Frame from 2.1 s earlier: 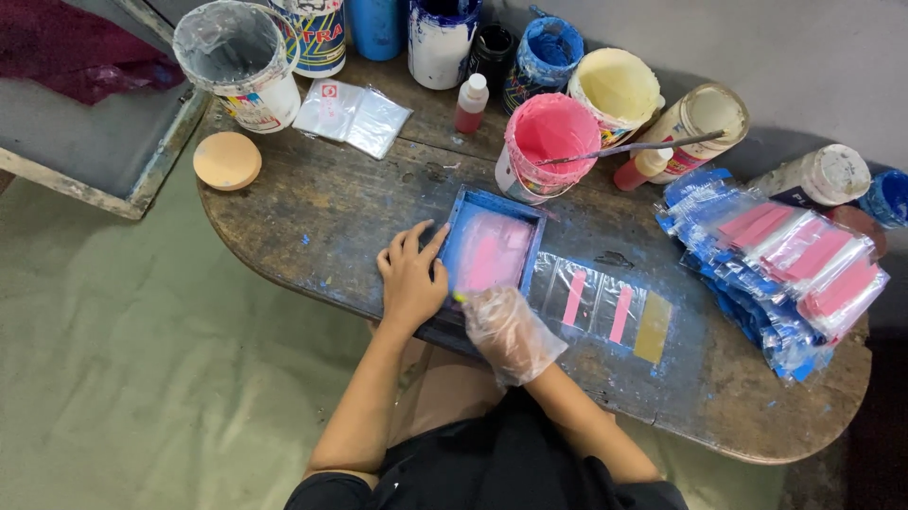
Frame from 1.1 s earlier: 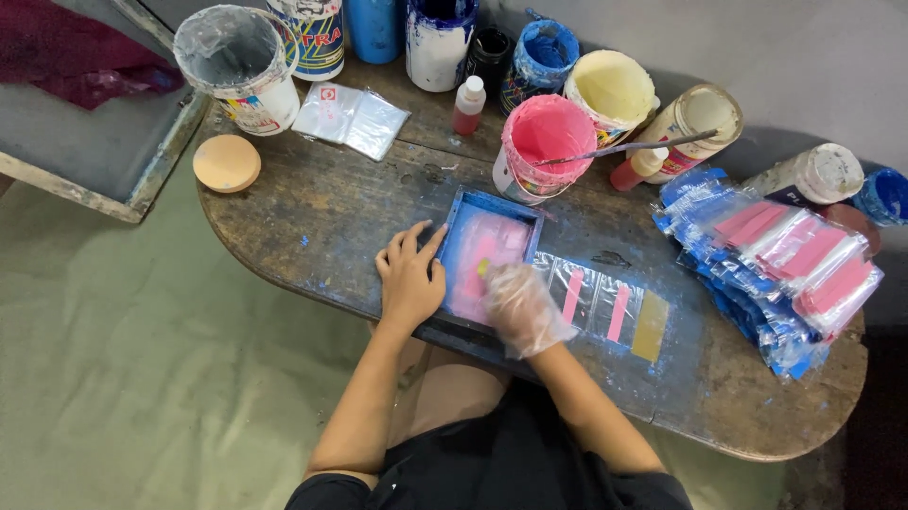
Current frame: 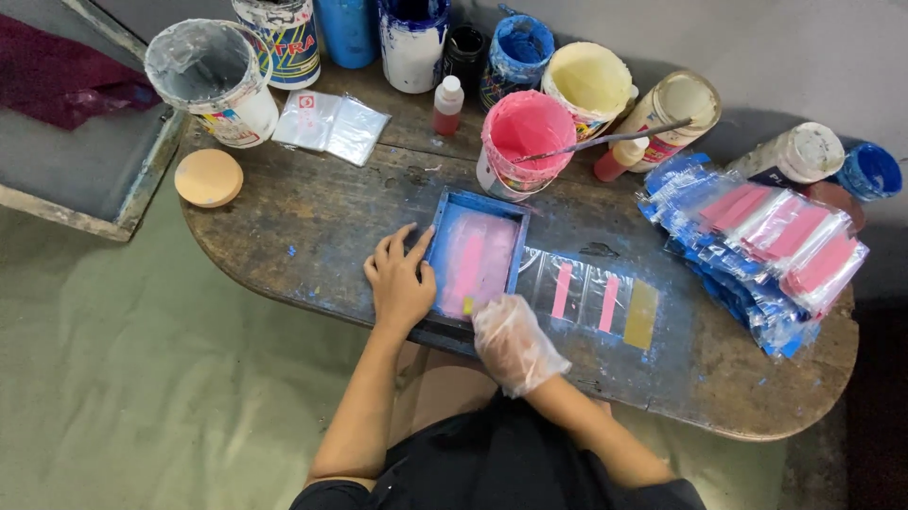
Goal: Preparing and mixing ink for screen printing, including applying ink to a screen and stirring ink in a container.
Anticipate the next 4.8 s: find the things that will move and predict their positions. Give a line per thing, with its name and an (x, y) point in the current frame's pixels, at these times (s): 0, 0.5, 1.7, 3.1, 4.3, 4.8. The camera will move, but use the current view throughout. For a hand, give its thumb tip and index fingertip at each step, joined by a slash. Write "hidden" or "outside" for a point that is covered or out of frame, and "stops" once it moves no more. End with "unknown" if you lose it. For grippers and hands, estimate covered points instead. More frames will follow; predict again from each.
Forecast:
small blue screen printing frame: (475, 264) (471, 265) (470, 267) (467, 260) (381, 236) (368, 231)
yellow squeegee: (468, 305) (481, 213) (398, 171) stops
left hand: (422, 265)/(432, 232) (422, 266)/(426, 229) (421, 259)/(415, 227) (420, 272)/(405, 238) (341, 245)/(323, 218) (457, 235)/(463, 227)
right hand: (490, 315)/(484, 319) (489, 217)/(480, 207) (531, 233)/(521, 216) (533, 287)/(525, 285) (544, 302)/(538, 295) (592, 321)/(598, 316)

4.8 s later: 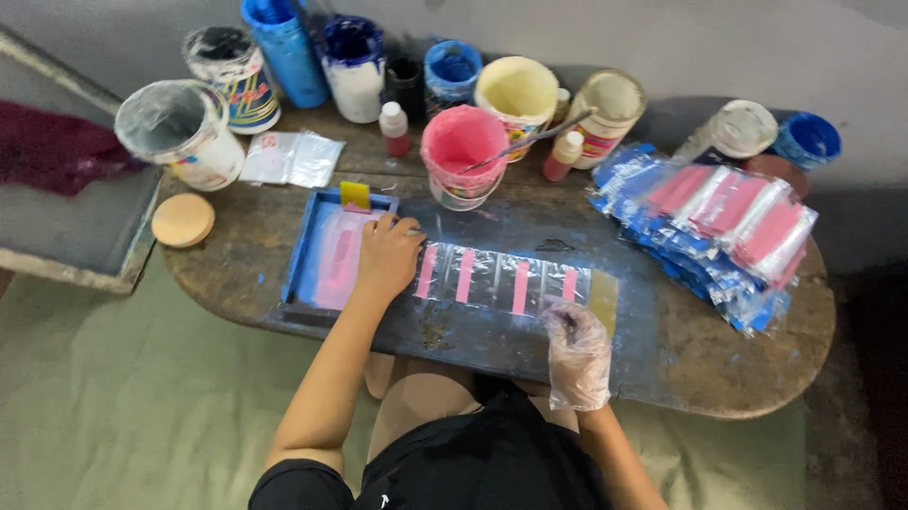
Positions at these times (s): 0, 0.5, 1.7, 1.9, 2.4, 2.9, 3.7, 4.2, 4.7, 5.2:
clear plastic strip with pink stripes: (497, 280) (537, 283) (552, 290) (604, 289) (763, 242) (759, 220) (750, 213) hidden hidden hidden
left hand: (417, 248)/(422, 240) (421, 243)/(419, 247) (433, 276)/(437, 276) (473, 258)/(476, 257) (639, 176)/(644, 170) (688, 148)/(696, 143) (666, 231)/(682, 211) (520, 295)/(528, 277) (365, 279)/(364, 259) (278, 196)/(278, 177)
right hand: (542, 313)/(547, 308) (601, 276)/(593, 269) (602, 281)/(599, 282) (663, 296)/(657, 288) (836, 282)/(838, 274) (823, 261)/(820, 255) (886, 285)/(874, 267) (711, 268)/(706, 253) (449, 272)/(434, 260) (327, 247)/(303, 232)

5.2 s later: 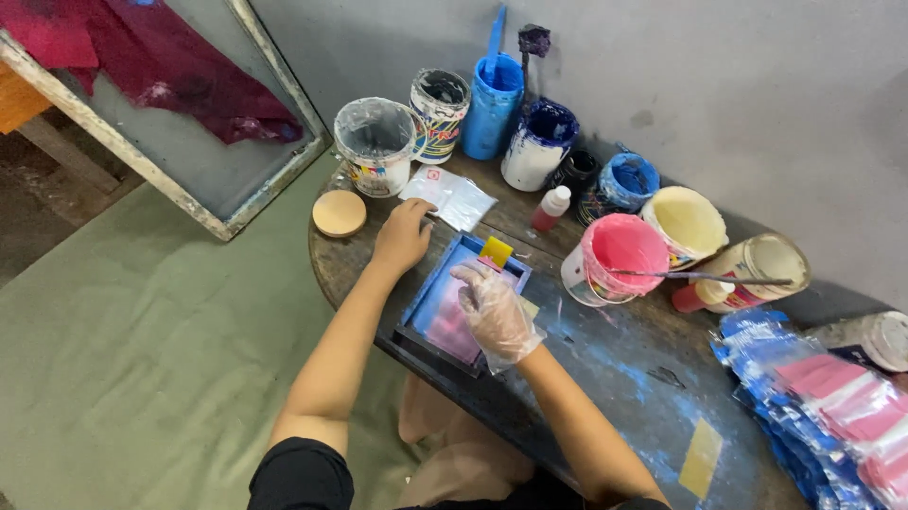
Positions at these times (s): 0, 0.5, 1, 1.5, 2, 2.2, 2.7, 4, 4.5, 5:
stack of clear plastic bags: (430, 188) (429, 188) (491, 263) (633, 355) (657, 355) (652, 361) (644, 360) (646, 367) (653, 349) (662, 349)
left hand: (428, 226)/(436, 210) (423, 203)/(430, 198) (464, 262)/(462, 252) (633, 358)/(645, 330) (656, 360)/(668, 328) (645, 355)/(663, 335) (644, 343)/(650, 339) (645, 370)/(644, 347) (651, 348)/(644, 342) (647, 349)/(642, 346)
right hand: (463, 293)/(449, 271) (483, 269)/(471, 249) (555, 285)/(549, 263) (637, 353)/(646, 353) (680, 349)/(684, 351) (639, 355)/(662, 343) (641, 353)/(660, 343) (656, 364)/(673, 349) (652, 351)/(676, 341) (634, 347)/(645, 348)

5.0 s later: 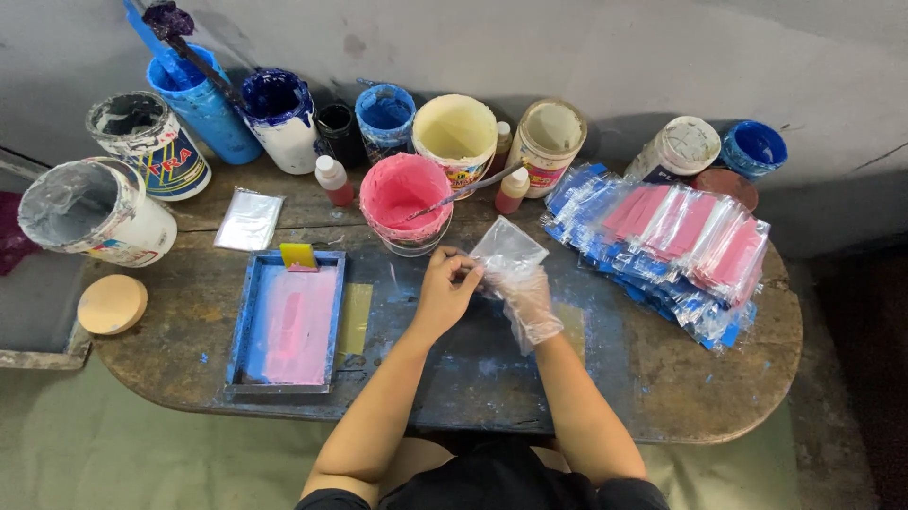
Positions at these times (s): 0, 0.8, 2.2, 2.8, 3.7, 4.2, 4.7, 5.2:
stack of clear plastic bags: (508, 255) (514, 258) (540, 241) (535, 242) (519, 249) (506, 249) (504, 261) (501, 262)
clear plastic wrapper: hidden hidden (508, 251) (503, 253) (502, 252) (507, 250) (530, 258) (553, 252)
left hand: (478, 270)/(475, 268) (483, 273)/(484, 271) (483, 272)/(465, 268) (491, 275)/(464, 251) (471, 265)/(454, 242) (470, 260)/(445, 235) (478, 269)/(451, 251) (466, 269)/(445, 255)
right hand: (475, 270)/(489, 263) (495, 266)/(509, 265) (536, 243)/(556, 239) (528, 243)/(548, 241) (534, 244)/(545, 243) (540, 247)/(537, 253) (539, 245)/(539, 249) (563, 245)/(547, 249)

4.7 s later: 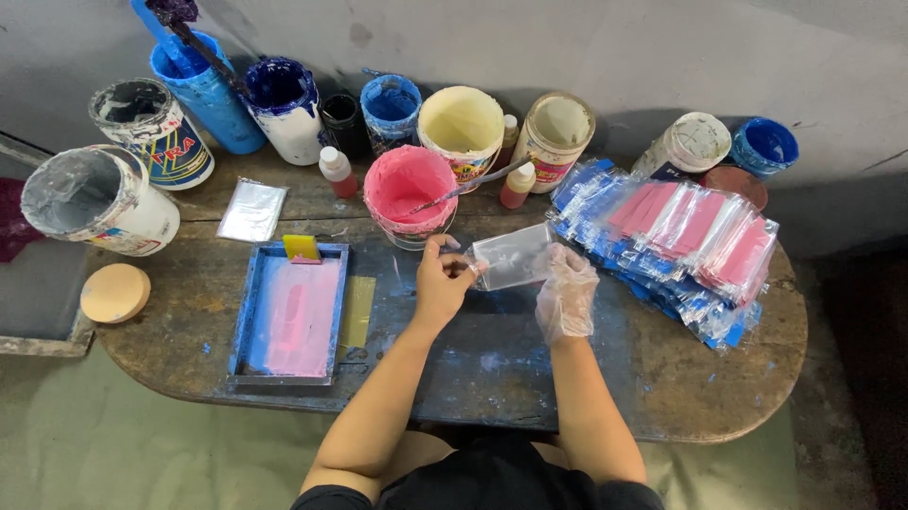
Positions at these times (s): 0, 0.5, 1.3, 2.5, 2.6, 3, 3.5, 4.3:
stack of clear plastic bags: (511, 258) (508, 259) (218, 308) (207, 324) stops
clear plastic wrapper: (536, 255) (559, 249) (261, 249) (224, 208) stops
pink ink bucket: (411, 194) (411, 194) (411, 194) (411, 194) (411, 194) (411, 194) (411, 194) (444, 224)
left hand: (484, 266)/(457, 247) (472, 266)/(451, 251) (196, 342)/(159, 344) (168, 337)/(147, 331) (144, 335)/(141, 333) (92, 390)/(134, 379) (418, 294)/(385, 256) (450, 282)/(402, 230)
right hand: (547, 243)/(546, 247) (571, 243)/(555, 247) (224, 286)/(225, 278) (199, 187)/(209, 152) (182, 192)/(171, 171) (286, 258)/(267, 250) (458, 240)/(458, 222) (485, 249)/(476, 213)

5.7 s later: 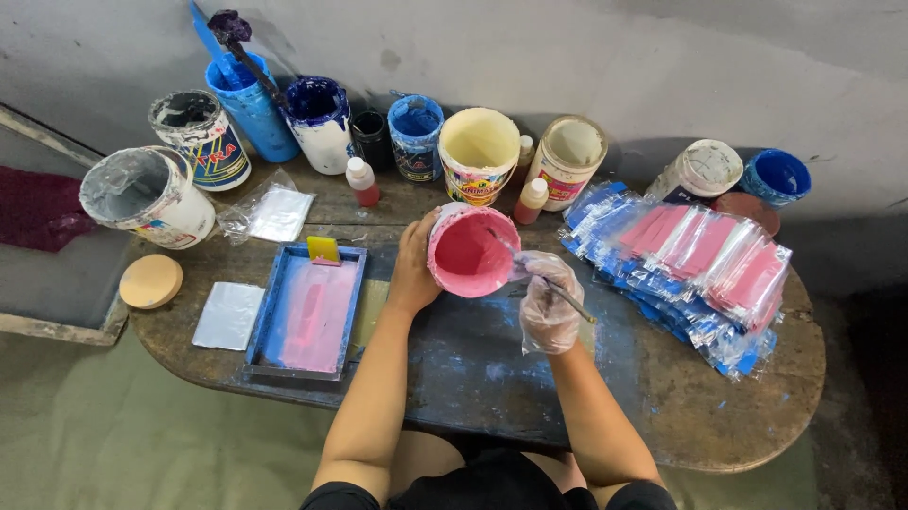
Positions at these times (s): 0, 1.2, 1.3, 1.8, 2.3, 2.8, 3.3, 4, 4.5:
long stirring stick: (539, 276) (528, 284) (528, 298) (535, 288) (539, 290) (532, 289) (532, 291) (527, 304) (531, 295)
right hand: (531, 271)/(525, 264) (530, 288)/(526, 283) (530, 299)/(528, 296) (527, 282)/(523, 280) (528, 279)/(521, 280) (514, 284)/(514, 277) (524, 285)/(518, 279) (509, 301)/(504, 291) (518, 291)/(515, 279)

